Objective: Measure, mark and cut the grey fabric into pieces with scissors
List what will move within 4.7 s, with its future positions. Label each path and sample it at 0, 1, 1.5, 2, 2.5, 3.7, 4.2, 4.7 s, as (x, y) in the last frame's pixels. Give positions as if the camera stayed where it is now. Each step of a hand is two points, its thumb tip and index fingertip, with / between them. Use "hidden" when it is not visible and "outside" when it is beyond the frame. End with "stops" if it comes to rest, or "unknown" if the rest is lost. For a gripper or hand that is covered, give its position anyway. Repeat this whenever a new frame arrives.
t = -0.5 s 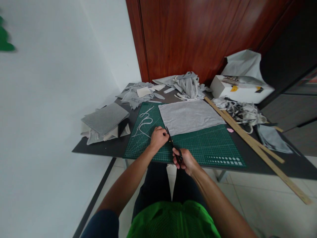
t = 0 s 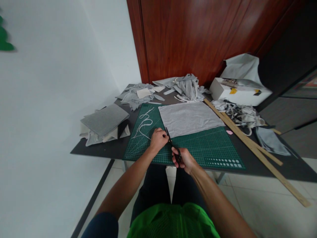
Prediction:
black scissors: (172, 144) (170, 139) (168, 135) (167, 133) (166, 130) (165, 126) (164, 123) (163, 121)
left hand: (165, 136)/(167, 138) (164, 136)/(167, 138) (163, 136)/(166, 138) (164, 136)/(165, 139) (163, 136)/(166, 139) (161, 123)/(163, 123) stops
right hand: (171, 148)/(173, 154) (170, 142)/(171, 148) (169, 139)/(169, 145) (168, 135)/(169, 141) (167, 132)/(168, 138) (165, 130)/(166, 134) (165, 127)/(165, 131) (164, 124)/(164, 128)

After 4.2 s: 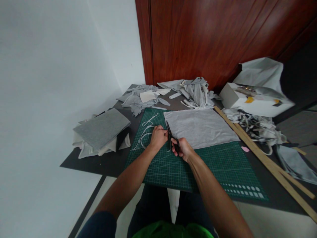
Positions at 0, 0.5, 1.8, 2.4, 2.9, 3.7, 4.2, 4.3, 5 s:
black scissors: (171, 135) (170, 132) (169, 129) (169, 127) (168, 125) (167, 123) (184, 127) (187, 129) (198, 136)
grey fabric sheet: (199, 127) (199, 127) (200, 128) (200, 127) (199, 127) (200, 127) (201, 128) (201, 128) (200, 141)
short grey fabric strip: (169, 139) (168, 136) (167, 131) (167, 130) (166, 129) (166, 127) (168, 132) (164, 132) (167, 143)
left hand: (166, 132)/(169, 134) (166, 133)/(169, 134) (166, 130)/(167, 128) (165, 130)/(167, 128) (165, 130)/(167, 129) (166, 131)/(167, 129) (166, 132)/(166, 129) (161, 131)/(161, 130) (189, 145)/(185, 146)
right hand: (172, 139)/(172, 145) (170, 135)/(171, 140) (169, 132)/(170, 136) (168, 130)/(169, 134) (167, 127)/(168, 131) (167, 125)/(167, 127) (182, 130)/(183, 134) (185, 132)/(186, 136) (191, 138)/(193, 144)

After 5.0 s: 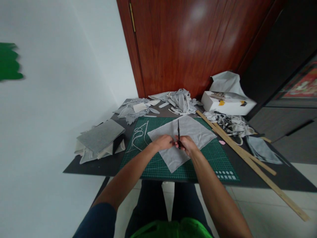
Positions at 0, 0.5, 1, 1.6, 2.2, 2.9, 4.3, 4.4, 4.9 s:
black scissors: (179, 134) (182, 133) (186, 130) (180, 141) (177, 151) (180, 164) (176, 159) stops
grey fabric sheet: (182, 139) (175, 140) (180, 132) (179, 132) (178, 128) stops
left hand: (175, 144)/(172, 146) (181, 147)/(175, 138) (180, 137)/(178, 130) (173, 155)/(175, 144) (166, 138)/(164, 134) (164, 147)/(165, 146) (165, 147)/(168, 149) stops
right hand: (174, 137)/(176, 141) (177, 130)/(178, 137) (180, 134)/(182, 137) (173, 148)/(176, 151) (176, 154)/(177, 161) (182, 168)/(182, 178) (180, 163)/(179, 173) (179, 163)/(179, 173) (176, 163)/(177, 173)

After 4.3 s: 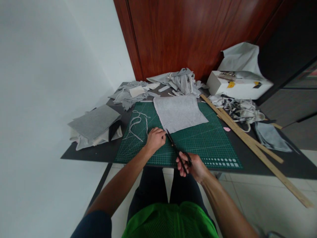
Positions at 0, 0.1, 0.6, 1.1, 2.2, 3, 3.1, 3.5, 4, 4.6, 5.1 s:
black scissors: (175, 147) (175, 147) (173, 146) (173, 146) (169, 141) (168, 140) (168, 140) (166, 138) (165, 136) (165, 133) (164, 131)
right hand: (178, 152)/(177, 161) (177, 151)/(177, 160) (174, 152)/(175, 160) (173, 155)/(175, 161) (170, 146)/(171, 155) (168, 146)/(170, 152) (168, 146)/(170, 152) (166, 143)/(167, 149) (166, 140)/(166, 146) (165, 138)/(165, 143) (164, 135)/(164, 140)

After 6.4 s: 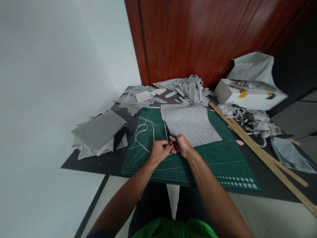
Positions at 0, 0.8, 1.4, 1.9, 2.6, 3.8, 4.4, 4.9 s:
black scissors: (169, 134) (177, 150) (171, 137) (171, 137) (170, 133) (166, 126) (166, 124) (165, 123)
grey fabric sheet: (189, 124) (193, 130) (194, 131) stops
long grey fabric strip: (167, 139) (159, 152) (163, 154) stops
left hand: (169, 146)/(171, 150) (159, 149)/(158, 153) (161, 155)/(159, 159) (161, 156)/(158, 160) stops
right hand: (170, 138)/(170, 142) (178, 154)/(178, 162) (172, 141)/(171, 146) (171, 141)/(171, 144) (169, 137)/(169, 140) (166, 129)/(166, 132) (165, 127)/(166, 130) (165, 125)/(165, 128)

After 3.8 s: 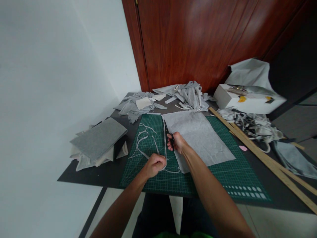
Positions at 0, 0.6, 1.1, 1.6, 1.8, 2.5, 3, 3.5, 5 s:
black scissors: (168, 133) (167, 131) (167, 130) (166, 128) (166, 127) (166, 126) (171, 134) (195, 133) (206, 133)
grey fabric sheet: (195, 139) (195, 139) (196, 139) (196, 139) (196, 139) (199, 142) (199, 142) (198, 143) (196, 125)
long grey fabric strip: (166, 160) (166, 160) (166, 160) (166, 160) (166, 160) (167, 163) (157, 151) (161, 161) (161, 161)
left hand: (164, 166)/(160, 171) (164, 166)/(159, 171) (164, 166)/(160, 171) (165, 166)/(160, 171) (164, 166)/(160, 171) (163, 167)/(161, 172) (145, 134)/(146, 136) (187, 148)/(190, 137) (187, 143)/(188, 138)
right hand: (168, 136)/(168, 139) (167, 134)/(167, 136) (167, 132)/(167, 135) (166, 131)/(166, 133) (166, 129)/(166, 132) (165, 128)/(165, 130) (169, 139)/(170, 143) (188, 144)/(189, 147) (197, 138)/(198, 144)

